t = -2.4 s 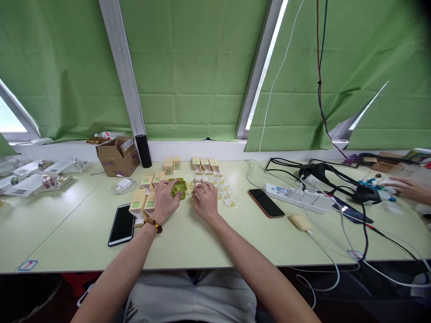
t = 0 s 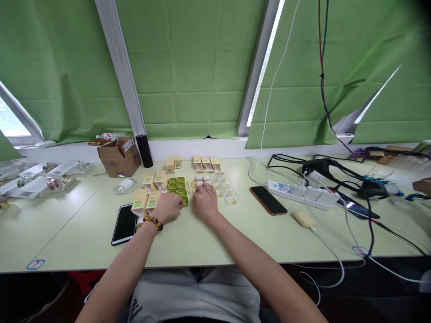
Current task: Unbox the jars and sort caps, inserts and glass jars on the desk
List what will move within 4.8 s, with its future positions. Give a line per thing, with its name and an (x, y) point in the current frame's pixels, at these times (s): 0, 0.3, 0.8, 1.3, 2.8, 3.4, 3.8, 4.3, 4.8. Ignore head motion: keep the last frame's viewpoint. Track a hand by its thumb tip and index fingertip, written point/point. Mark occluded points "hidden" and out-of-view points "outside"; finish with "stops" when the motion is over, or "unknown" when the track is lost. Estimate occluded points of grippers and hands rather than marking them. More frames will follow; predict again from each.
beige carton with green label: (169, 164) (169, 164) (169, 164) (169, 164) (169, 164) (176, 156) (182, 168) (192, 191) (186, 191)
left hand: (184, 203)/(180, 207) (184, 200)/(182, 204) (185, 205)/(181, 207) (172, 188)/(170, 195) (180, 172)/(172, 168) (180, 158)/(179, 154) (180, 173)/(175, 166) (185, 190)/(188, 178) (182, 187)/(186, 179)
right hand: (196, 199)/(194, 200) (197, 198)/(193, 199) (200, 191)/(197, 192) (185, 209)/(189, 214) (183, 216)/(187, 218) (186, 209)/(190, 212) (204, 187)/(201, 186) (193, 202)/(200, 178) (191, 205)/(196, 181)

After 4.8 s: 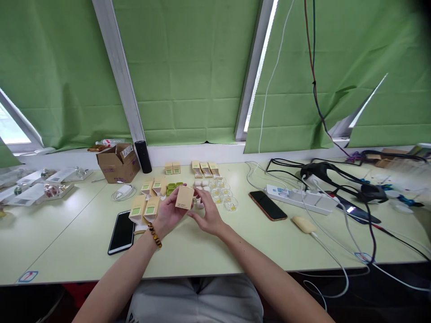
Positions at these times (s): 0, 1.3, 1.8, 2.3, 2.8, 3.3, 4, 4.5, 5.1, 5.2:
beige carton with green label: (185, 197) (193, 199) (189, 201) (192, 196) (190, 195) (191, 197) (183, 191) (178, 188) (193, 190) (192, 190)
green plastic cap: hidden hidden hidden hidden hidden hidden (203, 193) (195, 215) stops
clear glass jar: hidden hidden hidden hidden hidden hidden (201, 200) (195, 221) stops
left hand: (180, 193)/(185, 185) (190, 206)/(193, 190) (185, 205)/(192, 195) (188, 204)/(190, 194) (183, 203)/(187, 185) (182, 204)/(197, 192) (177, 199)/(181, 182) (181, 196)/(168, 182) (182, 192)/(186, 190) (182, 192)/(187, 189)
right hand: (189, 211)/(194, 187) (203, 200)/(198, 186) (199, 202)/(196, 189) (211, 194)/(204, 190) (200, 205)/(198, 206) (196, 200)/(195, 200) (207, 187)/(210, 192) (198, 212)/(198, 215) (197, 196)/(191, 194) (197, 196)/(191, 194)

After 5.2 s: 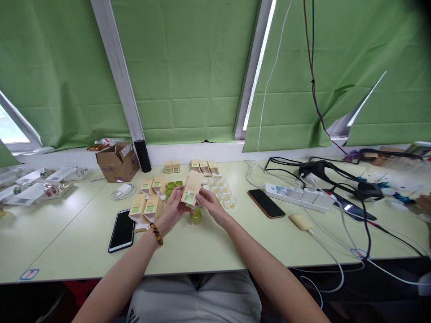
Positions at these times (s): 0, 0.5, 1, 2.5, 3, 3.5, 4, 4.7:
left hand: (181, 190)/(186, 188) (189, 197)/(184, 184) (188, 198)/(184, 185) (193, 200)/(189, 191) (192, 200)/(192, 194) (190, 198)/(191, 199) (184, 192)/(182, 192) (175, 197)/(183, 199)
right hand: (196, 195)/(191, 193) (199, 191)/(196, 190) (196, 194)/(197, 190) (198, 190)/(194, 194) (200, 189)/(199, 191) (200, 190)/(200, 192) (205, 188)/(198, 189) (199, 194)/(200, 182)

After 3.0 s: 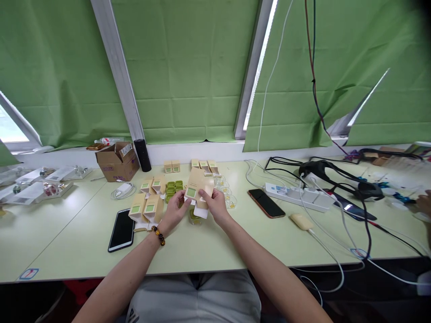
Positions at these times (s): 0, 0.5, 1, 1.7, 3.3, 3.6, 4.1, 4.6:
beige carton with green label: (197, 186) (198, 186) (186, 183) (187, 191) (187, 165) (184, 164) (188, 165) (187, 167)
left hand: (192, 199)/(192, 194) (190, 197)/(191, 199) (184, 192)/(182, 191) (175, 196)/(183, 198) (187, 170)/(183, 171) (186, 167)/(183, 172) (187, 169)/(185, 171) (189, 173)/(188, 172)

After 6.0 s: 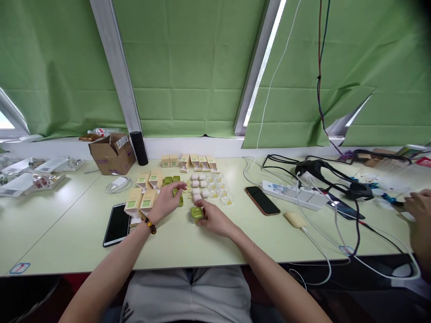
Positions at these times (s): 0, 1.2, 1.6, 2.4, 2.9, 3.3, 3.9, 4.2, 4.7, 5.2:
green plastic cap: (196, 212) (187, 196) (185, 196) (173, 189) stops
clear glass jar: (197, 218) (190, 198) (188, 199) (188, 198) (197, 192) (196, 196) (203, 189) (213, 187) (219, 200) (217, 201)
left hand: (182, 189)/(187, 187) (187, 196)/(185, 190) (183, 191)/(185, 193) (173, 183)/(169, 188) stops
right hand: (200, 223)/(195, 207) (187, 207)/(190, 192) (186, 207)/(189, 192) (189, 201)/(189, 192) (202, 189)/(201, 180) (198, 202)/(199, 188) (207, 189)/(209, 184) (219, 181)/(219, 184) (218, 195)/(217, 200) (220, 199)/(221, 205)

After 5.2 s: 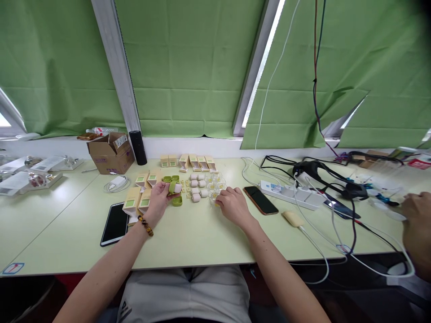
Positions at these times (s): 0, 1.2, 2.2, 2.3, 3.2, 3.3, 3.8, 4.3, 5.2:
green plastic cap: (172, 188) (178, 191) (187, 186) (189, 187) (187, 190) (187, 190) (187, 190) (186, 191) (189, 186)
white plastic insert: (178, 188) (183, 192) (183, 188) (185, 188) (183, 192) (184, 193) (185, 194) (182, 191) (165, 179)
left hand: (171, 183)/(170, 187) (184, 190)/(184, 189) (180, 190)/(182, 184) (183, 193)/(184, 185) (182, 195)/(185, 187) (182, 196)/(187, 188) (183, 198)/(190, 190) (181, 196)/(186, 186) (162, 178)/(166, 176)
right hand: (219, 198)/(220, 205) (182, 198)/(182, 186) (185, 193)/(189, 181) (187, 190)/(189, 183) (186, 191)/(183, 186) (183, 193)/(183, 186) (188, 194)/(182, 188) (186, 192)/(182, 185) (191, 189)/(192, 181)

